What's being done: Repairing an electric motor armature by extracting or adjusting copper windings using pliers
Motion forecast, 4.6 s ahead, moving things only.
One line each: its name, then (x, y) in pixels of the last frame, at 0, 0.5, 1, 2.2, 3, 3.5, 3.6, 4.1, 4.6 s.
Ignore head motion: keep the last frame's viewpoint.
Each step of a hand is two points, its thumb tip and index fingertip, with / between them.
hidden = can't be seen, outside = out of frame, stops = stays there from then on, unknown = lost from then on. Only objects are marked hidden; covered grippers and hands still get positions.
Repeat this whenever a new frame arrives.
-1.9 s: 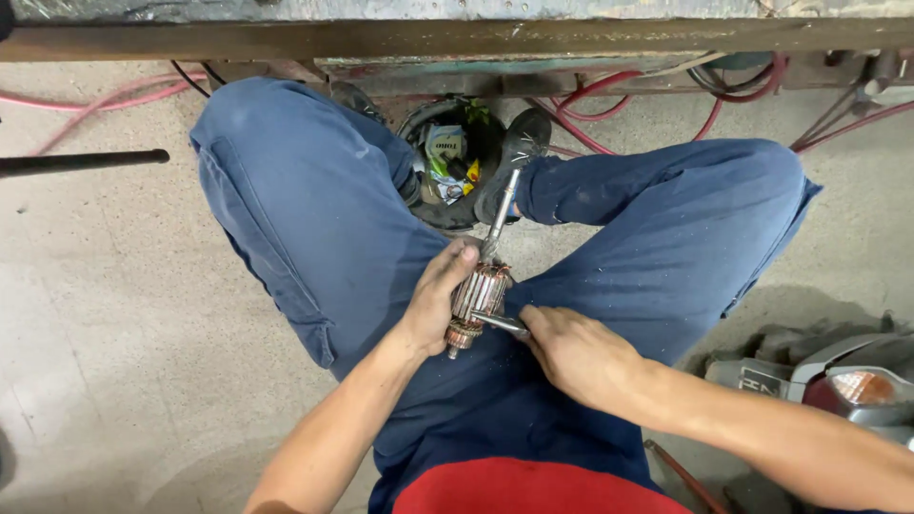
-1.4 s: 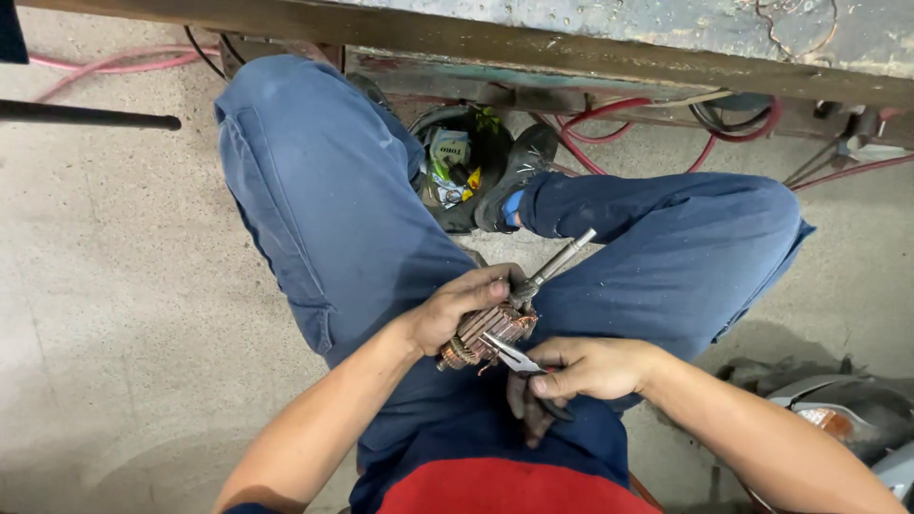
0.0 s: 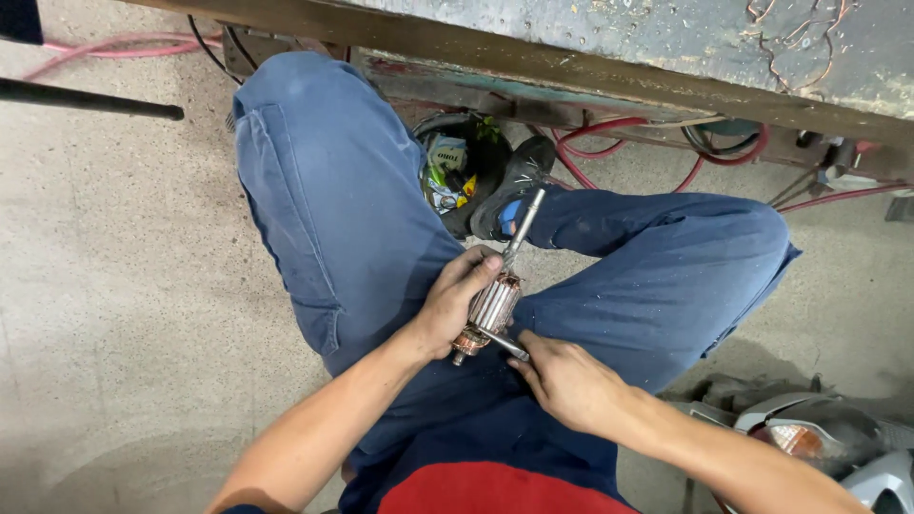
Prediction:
copper-wound motor armature: (491, 303) (504, 323) (490, 264) (489, 300) (502, 321) (499, 323) (504, 325) (507, 318) (510, 307)
needle-nose pliers: (517, 351) (527, 379) (558, 347) (530, 370) (548, 405) (549, 402) (546, 405) (543, 389) (534, 377)
left hand: (495, 263)/(502, 272) (520, 287)/(530, 304) (487, 235)/(498, 240) (496, 277)/(502, 265) (524, 379)/(497, 291) (521, 378)/(489, 290) (525, 381)/(498, 291) (541, 369)/(500, 280) (527, 383)/(530, 281)
right hand: (516, 365)/(527, 361) (537, 394)/(551, 410) (545, 367)/(551, 387) (535, 388)/(503, 403) (559, 424)/(518, 448) (563, 407)/(548, 437) (560, 414)/(536, 445) (552, 384)/(545, 421) (551, 380)/(537, 414)

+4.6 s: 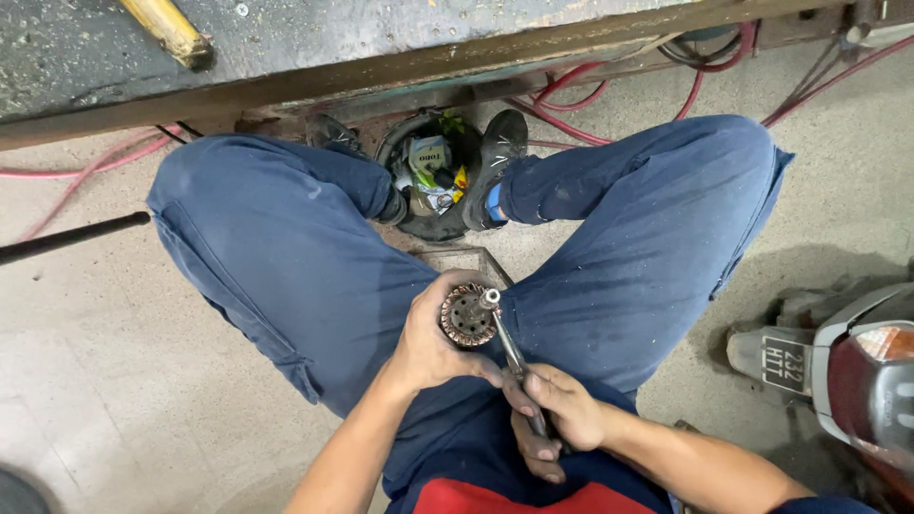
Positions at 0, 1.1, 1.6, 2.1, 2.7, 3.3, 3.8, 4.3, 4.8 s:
copper-wound motor armature: (468, 316) (460, 343) (464, 372) (464, 373) (467, 346) (472, 364) (469, 348) (468, 341) (461, 314)
needle-nose pliers: (520, 374) (527, 418) (535, 436) (523, 419) (525, 378) (515, 409) (514, 386) (510, 364) (508, 320)
left hand: (504, 386)/(483, 282) (432, 341)/(498, 306) (447, 387)/(507, 360) (455, 383)/(507, 364) (478, 359)/(498, 318) (477, 379)/(518, 346) (473, 369)/(500, 323) (453, 345)/(496, 304) (432, 270)/(466, 290)
right hand: (535, 373)/(533, 409) (538, 443)/(501, 458) (550, 461)/(510, 476) (534, 441)/(524, 473) (522, 400)/(524, 390) (508, 444)/(533, 466) (504, 399)/(527, 409) (523, 374)/(519, 356) (508, 336)/(519, 327)

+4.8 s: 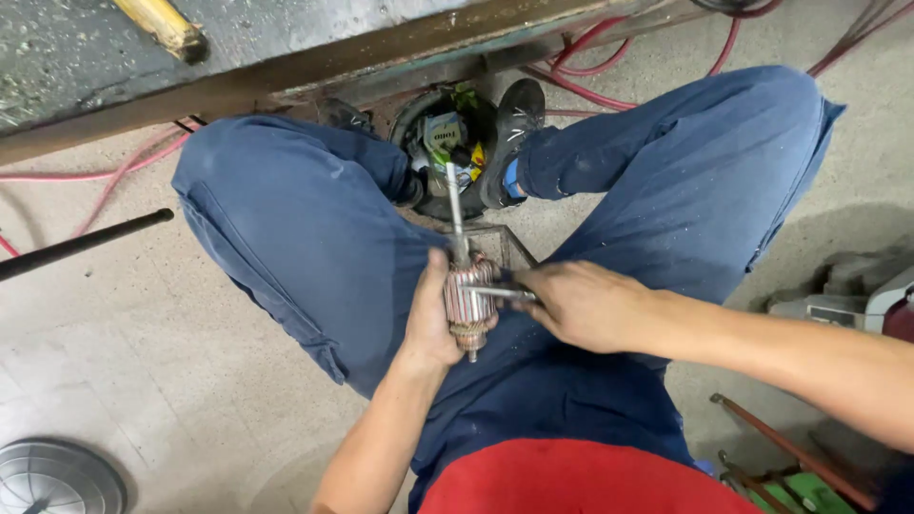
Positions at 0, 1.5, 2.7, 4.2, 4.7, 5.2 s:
copper-wound motor armature: (468, 293) (491, 331) (499, 324) (490, 318) (496, 306) (505, 331)
needle-nose pliers: (517, 296) (534, 359) (540, 360) (532, 346) (548, 332) (546, 361)
left hand: (435, 249)/(472, 268) (497, 300)/(532, 296) (497, 291)/(523, 270) (487, 283)/(495, 276) (486, 263)/(499, 274) (500, 290)/(524, 276)
right hand: (517, 312)/(529, 302) (520, 404)/(558, 400) (528, 396)/(551, 406) (521, 368)/(558, 389) (540, 355)/(584, 370) (550, 379)/(556, 405)

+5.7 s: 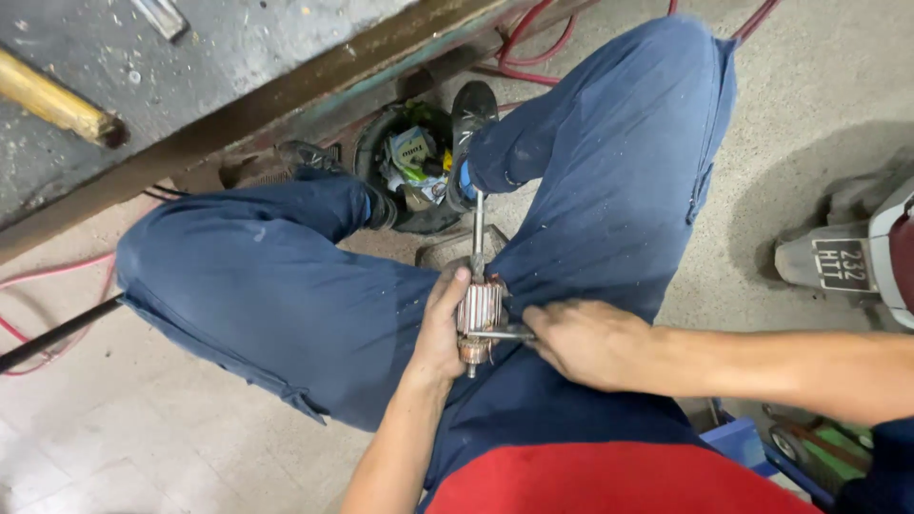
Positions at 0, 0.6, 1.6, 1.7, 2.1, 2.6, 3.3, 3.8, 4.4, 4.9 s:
copper-wound motor armature: (478, 306) (483, 316) (470, 277) (471, 272) (466, 280) (474, 306) (474, 309) (475, 304) (487, 319) (489, 325)
needle-nose pliers: (517, 336) (521, 345) (507, 54) outside (515, 169) (545, 347) (560, 356) (556, 345) (548, 363) (559, 357)
left hand: (464, 271)/(468, 271) (471, 280)/(491, 269) (444, 247)/(477, 250) (446, 244)/(479, 246) (440, 254)/(487, 258) (456, 312)/(473, 258) (499, 347)/(484, 277) (497, 310)/(488, 283) (496, 332)/(525, 303) (506, 338)/(522, 308)
right hand: (537, 348)/(539, 329) (513, 362)/(556, 366) (494, 90)/(522, 108) outside (507, 178)/(481, 181) (543, 368)/(526, 369) (575, 364)/(583, 390) (562, 374)/(573, 370) (540, 397)/(558, 397) (553, 392)/(583, 385)

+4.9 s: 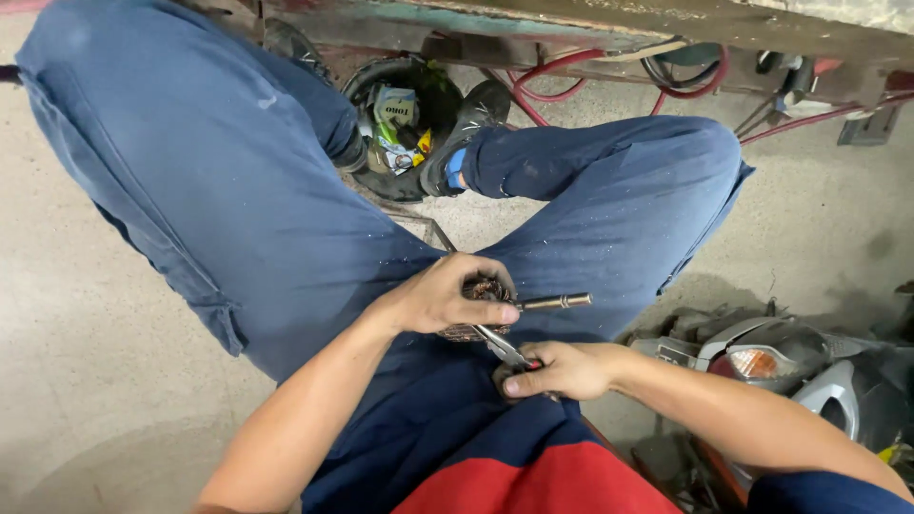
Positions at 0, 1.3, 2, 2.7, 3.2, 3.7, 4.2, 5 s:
copper-wound motor armature: (483, 306) (485, 291) (500, 297) (485, 285) (505, 288) (486, 283) (502, 288) (486, 286)
needle-nose pliers: (517, 360) (505, 336) (525, 349) (495, 326) (517, 338) (492, 319) (519, 329) (509, 328)
left hand: (511, 323)/(511, 302) (512, 289)/(500, 276) (528, 304)/(519, 297) (505, 269)/(496, 278) (524, 284)/(511, 287) (495, 252)/(496, 271) (515, 257)/(514, 281) (506, 252)/(495, 270)
right hand: (504, 391)/(528, 393) (517, 351)/(516, 321) (523, 382)/(560, 388) (500, 339)/(515, 347) (520, 369)/(552, 371) (500, 333)/(512, 336) (521, 357)/(530, 367) (512, 363)/(519, 363)

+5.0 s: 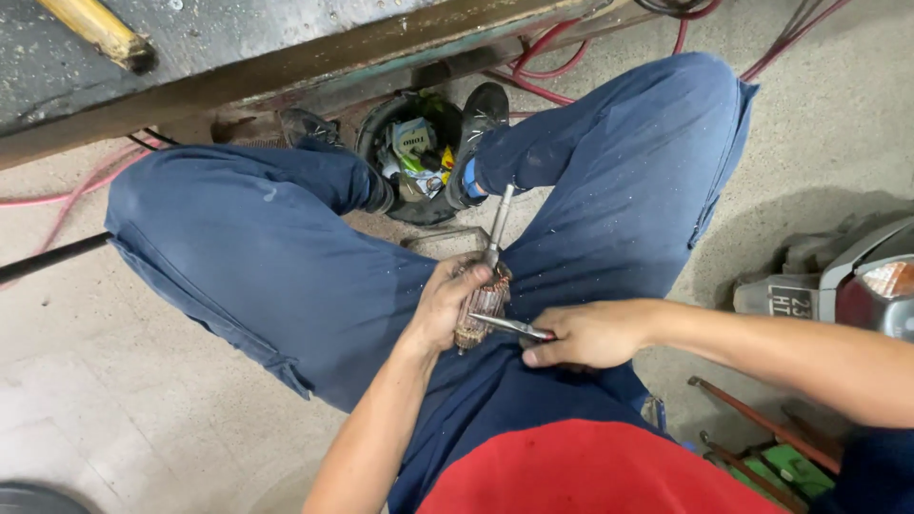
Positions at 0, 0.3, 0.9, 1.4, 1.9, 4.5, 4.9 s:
copper-wound motor armature: (484, 297) (492, 301) (487, 304) (474, 294) (484, 299) (477, 274) (492, 296)
needle-nose pliers: (526, 330) (531, 322) (526, 348) (529, 319) (526, 332) hidden (576, 331)
left hand: (490, 262)/(493, 279) (495, 271)/(506, 280) (508, 286)/(513, 281) (486, 264)/(489, 272) (493, 268)/(507, 281) (437, 237)/(486, 246) (488, 297)/(511, 262)
right hand: (531, 364)/(546, 361) (517, 354)/(546, 359) (529, 377)/(565, 377) (525, 335)/(534, 323) (527, 352)/(553, 371) (772, 416)/(708, 473) (564, 342)/(555, 355)

